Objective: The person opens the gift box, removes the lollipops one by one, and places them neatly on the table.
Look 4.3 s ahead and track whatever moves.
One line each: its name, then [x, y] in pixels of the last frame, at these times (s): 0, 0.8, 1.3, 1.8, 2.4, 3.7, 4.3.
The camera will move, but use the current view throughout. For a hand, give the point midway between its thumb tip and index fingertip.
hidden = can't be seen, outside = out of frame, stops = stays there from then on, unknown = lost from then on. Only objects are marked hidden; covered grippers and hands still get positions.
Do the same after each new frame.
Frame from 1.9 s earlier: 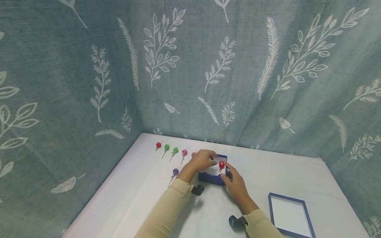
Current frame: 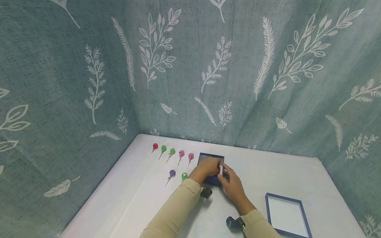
red lollipop: [217, 164] [211, 160] [195, 159] [175, 163] [164, 167] [161, 168] [161, 170]
left hand: [214, 168] [207, 161] [191, 159] [173, 163] [162, 168] [159, 169] [167, 159]

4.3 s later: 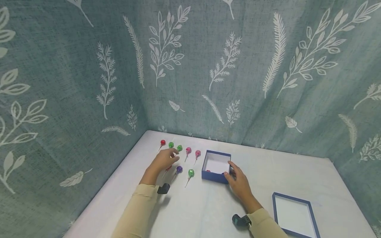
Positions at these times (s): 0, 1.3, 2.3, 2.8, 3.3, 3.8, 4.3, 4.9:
purple lollipop: hidden hidden [217, 160] [206, 157] [191, 156] [173, 158] [167, 161] [159, 163]
left hand: [174, 156] [219, 171] [213, 162] [203, 158] [188, 156] [171, 159] [164, 161] [158, 163]

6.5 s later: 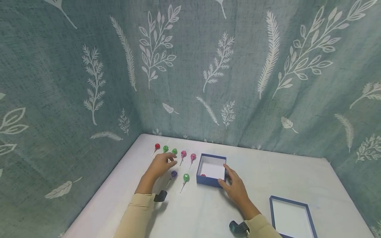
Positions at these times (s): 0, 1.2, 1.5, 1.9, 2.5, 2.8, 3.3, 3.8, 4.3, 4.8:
red lollipop: [203, 175] hidden hidden [206, 175] [205, 166] [205, 164] [201, 157] [189, 151] [173, 149] [159, 151]
left hand: [172, 160] [201, 173] [200, 174] [202, 173] [202, 166] [202, 165] [199, 158] [185, 149] [170, 148] [157, 150]

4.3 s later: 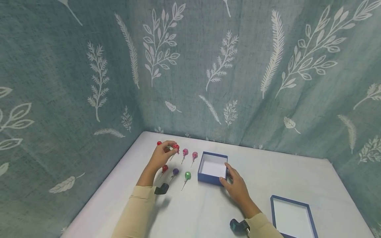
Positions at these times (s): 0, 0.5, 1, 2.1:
red lollipop: [176, 147] [161, 149] [155, 152] [147, 160]
left hand: [172, 146] [159, 147] [152, 150] [144, 158]

